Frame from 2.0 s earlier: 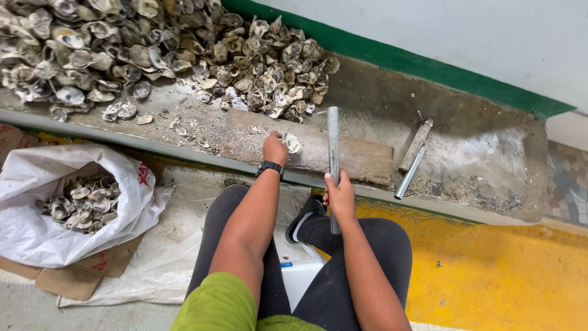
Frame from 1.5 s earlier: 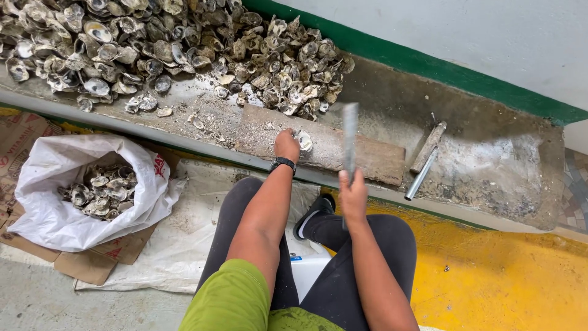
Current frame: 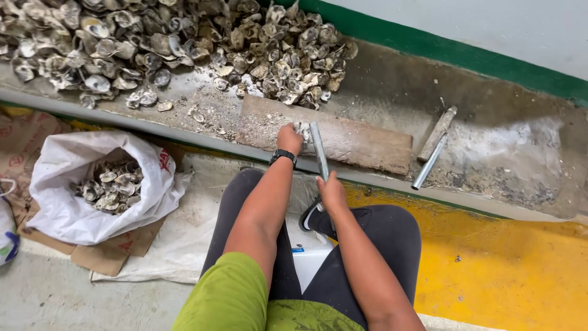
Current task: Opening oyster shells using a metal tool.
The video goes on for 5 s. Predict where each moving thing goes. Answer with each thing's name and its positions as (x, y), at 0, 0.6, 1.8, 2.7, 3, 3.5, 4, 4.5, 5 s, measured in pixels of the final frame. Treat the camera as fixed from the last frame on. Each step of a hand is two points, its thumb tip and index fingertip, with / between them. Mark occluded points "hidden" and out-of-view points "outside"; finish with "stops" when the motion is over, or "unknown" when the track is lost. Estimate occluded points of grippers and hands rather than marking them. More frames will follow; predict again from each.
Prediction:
metal pipe hammer with spike: (322, 164) (364, 154) (349, 153) (381, 153) (318, 157) (338, 143) (318, 159) (325, 152) (337, 161)
white oyster shell: (302, 131) (324, 121) (308, 132) (300, 135) (299, 132) (300, 133) (300, 134) (301, 121) (310, 118)
left hand: (300, 135)/(295, 131) (315, 123)/(317, 118) (311, 128)/(311, 124) (294, 135)/(293, 126) (297, 139)/(293, 134) (298, 135)/(292, 125) (298, 137)/(294, 128) (298, 125)/(296, 118) (304, 121)/(302, 110)
right hand: (318, 177)/(330, 178) (359, 155)/(353, 155) (336, 163)/(340, 163) (359, 167)/(360, 158) (316, 169)/(328, 171) (333, 156)/(337, 163) (315, 174)/(327, 173) (324, 168)/(334, 163) (329, 171)/(334, 161)

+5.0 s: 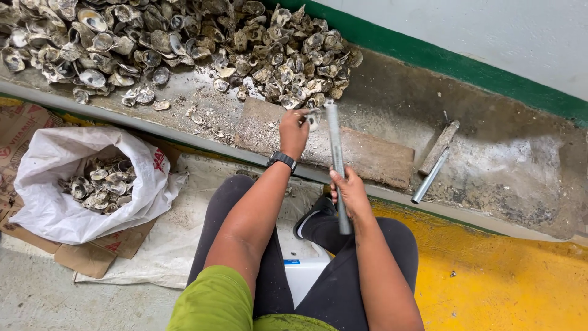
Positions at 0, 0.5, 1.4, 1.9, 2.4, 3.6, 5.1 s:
metal pipe hammer with spike: (337, 165) (349, 170) (365, 162) (366, 167) (368, 163) (366, 150) (330, 155)
white oyster shell: (311, 120) (310, 120) (314, 135) (112, 165) hidden hidden hidden
rough gray oyster shell: hidden hidden hidden hidden hidden (336, 143) (300, 131)
left hand: (306, 124)/(303, 113) (313, 122)/(316, 111) (309, 135)/(311, 133) (125, 166)/(105, 174) (291, 114)/(288, 104) (320, 127)/(318, 138) (296, 126)/(295, 125)
right hand: (328, 175)/(334, 165) (345, 171)/(337, 171) (354, 156)/(353, 159) (359, 159)/(357, 161) (357, 157)/(356, 160) (352, 152)/(349, 143) (327, 174)/(337, 174)

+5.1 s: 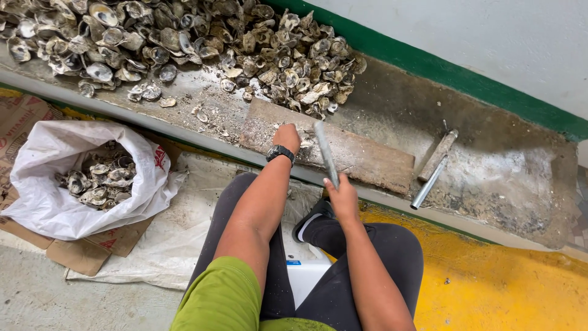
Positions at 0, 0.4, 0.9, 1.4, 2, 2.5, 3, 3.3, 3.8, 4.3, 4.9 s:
metal pipe hammer with spike: (329, 164) (324, 174) (322, 169) (376, 171) (335, 156) (323, 167) (332, 170) (339, 172) (360, 151) (370, 161) (375, 158)
rough gray oyster shell: (300, 138) (301, 145) (303, 139) (315, 125) (300, 137) (301, 137) (308, 125) (304, 126) (307, 111) (340, 118) (351, 145)
left hand: (295, 133)/(294, 132) (293, 137)/(292, 136) (302, 138)/(296, 131) (311, 128)/(308, 124) (293, 133)/(288, 128) (296, 133)/(290, 128) (307, 127)/(300, 122) (303, 129)/(300, 128) (299, 112)/(297, 113) (326, 123)/(329, 113) (343, 138)/(340, 135)
right hand: (325, 182)/(334, 182) (322, 190)/(334, 190) (321, 188)/(331, 185) (367, 172)/(365, 178) (329, 171)/(335, 169) (319, 178)/(330, 178) (324, 182)/(331, 180) (326, 183)/(331, 170) (347, 168)/(355, 166) (356, 159)/(356, 154) (368, 159)/(363, 150)

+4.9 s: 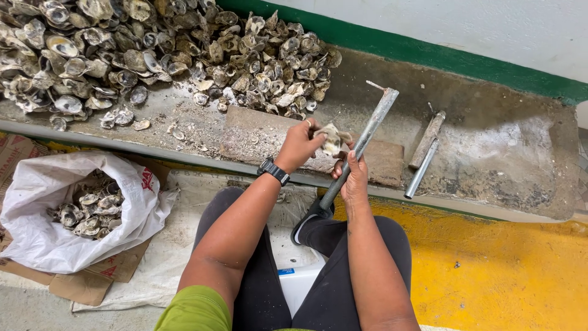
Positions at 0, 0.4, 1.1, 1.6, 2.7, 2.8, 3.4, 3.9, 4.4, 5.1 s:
metal pipe hammer with spike: (359, 149) (370, 152) (326, 150) (332, 160) (319, 154) (313, 164) (347, 144) (330, 145) (348, 150) (310, 162)
rough gray oyster shell: (333, 139) (353, 145) (289, 125) (271, 127) (279, 129) (279, 134) (280, 130) (279, 129) (277, 128) (280, 134)
left hand: (323, 133)/(321, 130) (347, 173)/(361, 147) (283, 119)/(284, 119) (266, 122)/(264, 117) (272, 126)/(268, 124) (272, 128)/(269, 126) (273, 128)/(269, 125) (270, 128)/(267, 128) stops
right hand: (351, 151)/(346, 142) (361, 151)/(358, 152) (323, 165)/(326, 160) (324, 163)/(327, 164) (323, 169)/(328, 165) (309, 174)/(320, 172) (328, 159)/(330, 159) (314, 163)/(322, 164) (324, 164)/(327, 163) (310, 173)/(322, 171)

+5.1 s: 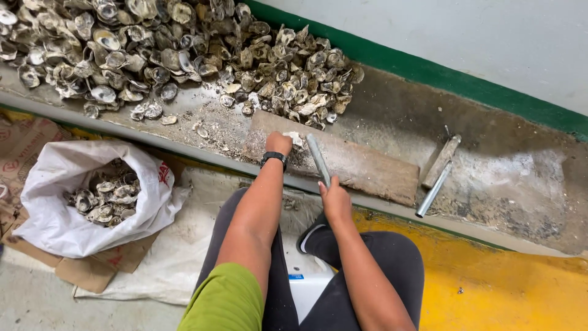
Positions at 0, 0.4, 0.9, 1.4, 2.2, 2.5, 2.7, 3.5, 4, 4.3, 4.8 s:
metal pipe hammer with spike: (322, 170) (328, 174) (347, 179) (353, 169) (325, 167) (359, 162) (321, 168) (311, 166) (350, 161) (341, 159) (333, 157)
rough gray oyster shell: (294, 140) (296, 142) (312, 121) (312, 119) (295, 134) (295, 137) (296, 140) (293, 136) (295, 123) (303, 119) (294, 136)
left hand: (287, 133)/(281, 134) (288, 134)/(283, 137) (310, 125)/(308, 120) (302, 116)/(300, 113) (289, 135)/(285, 134) (287, 137)/(281, 132) (288, 137)/(282, 131) (290, 139)/(287, 133) (291, 129)/(286, 122) (299, 122)/(295, 116) (288, 136)/(281, 128)
right hand: (321, 181)/(333, 180) (323, 183)/(336, 180) (342, 171)/(341, 178) (346, 167)/(345, 174) (324, 172)/(328, 174) (337, 175)/(336, 174) (330, 177)/(339, 166) (312, 181)/(323, 177) (343, 167)/(349, 163) (338, 168)/(339, 170) (326, 170)/(330, 172)

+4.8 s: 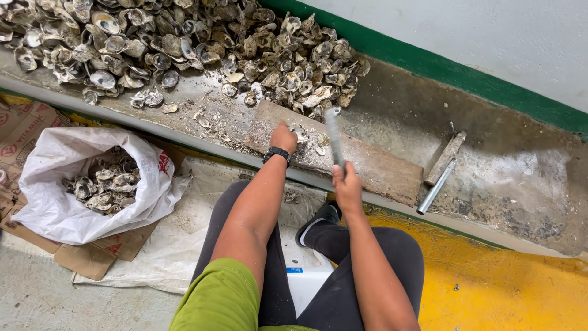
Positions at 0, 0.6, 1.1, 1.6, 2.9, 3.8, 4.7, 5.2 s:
metal pipe hammer with spike: (337, 154) (321, 180) (361, 160) (365, 166) (376, 168) (372, 169) (358, 160) (353, 168)
rough gray oyster shell: (298, 133) (301, 132) (302, 126) (271, 111) hidden hidden hidden hidden
pale oyster shell: hidden hidden hidden hidden hidden hidden (315, 116) (303, 143)
left hand: (292, 133)/(285, 125) (299, 134)/(291, 127) (297, 128)/(291, 121) (265, 109)/(261, 102) (309, 178)/(311, 161) (286, 99)/(295, 89) (303, 120)/(301, 113) (291, 156)/(294, 141)
right hand: (330, 167)/(334, 170) (313, 174)/(317, 181) (351, 161)/(352, 161) (362, 159)/(356, 163) (378, 154)/(370, 158) (370, 154)/(363, 159) (351, 157)/(348, 155) (346, 165)/(347, 168)

